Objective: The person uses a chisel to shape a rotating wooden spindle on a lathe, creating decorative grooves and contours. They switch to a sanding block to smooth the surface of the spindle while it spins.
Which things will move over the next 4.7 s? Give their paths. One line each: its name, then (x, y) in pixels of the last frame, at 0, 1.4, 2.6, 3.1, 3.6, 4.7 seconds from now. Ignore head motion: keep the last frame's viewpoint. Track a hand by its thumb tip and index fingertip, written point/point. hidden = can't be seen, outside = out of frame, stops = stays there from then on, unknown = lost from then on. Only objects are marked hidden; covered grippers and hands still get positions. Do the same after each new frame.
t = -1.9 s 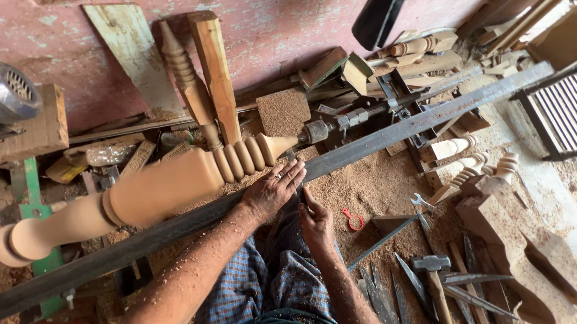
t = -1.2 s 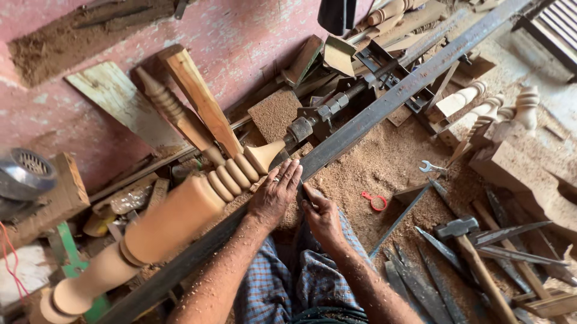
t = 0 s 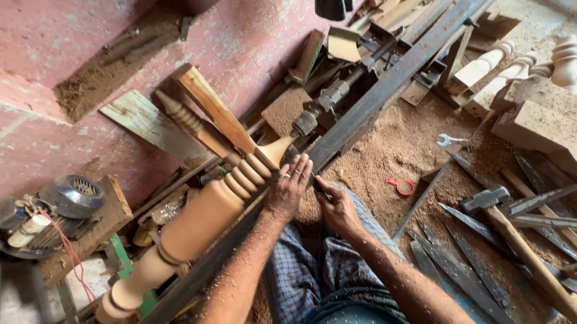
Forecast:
flat steel chisel: (314, 181) (307, 189) (309, 188) (374, 195) (474, 292) (457, 276)
wooden-handled hammer: (509, 233) (509, 233) (509, 233) (509, 233) (509, 233) (480, 228)
left hand: (297, 185)/(308, 159) (300, 183)/(301, 165) (301, 184)/(305, 166) (329, 194)/(325, 171) (311, 147)/(309, 136) (344, 224)/(341, 220)
right hand: (315, 191)/(316, 175) (313, 204)/(312, 185) (320, 204)/(315, 187) (387, 223)/(391, 203) (483, 322)/outside (487, 249)/(501, 256)

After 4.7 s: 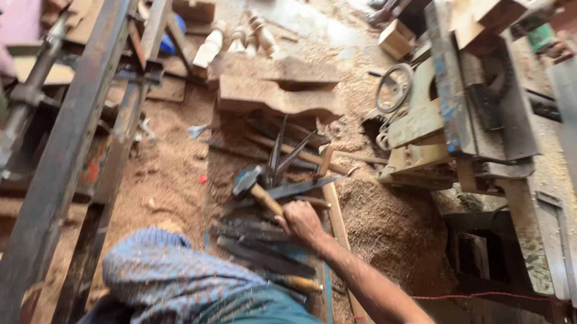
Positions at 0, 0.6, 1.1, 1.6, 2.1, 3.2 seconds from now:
wooden-handled hammer: (269, 202) (279, 209) stops
flat grey-brown sanding strip: hidden hidden (279, 191) (287, 187) (260, 195) (201, 165)
left hand: (145, 287)/(141, 284) (150, 282)/(145, 278) (139, 288)/(135, 280) (146, 315)/(134, 310) (151, 265)/(139, 259) (131, 247)/(131, 239)
right hand: (277, 218)/(288, 216) (349, 103)/(349, 108) (311, 204)/(306, 198) (315, 207)/(317, 206) (248, 230)/(246, 214) (128, 234)/(124, 233)

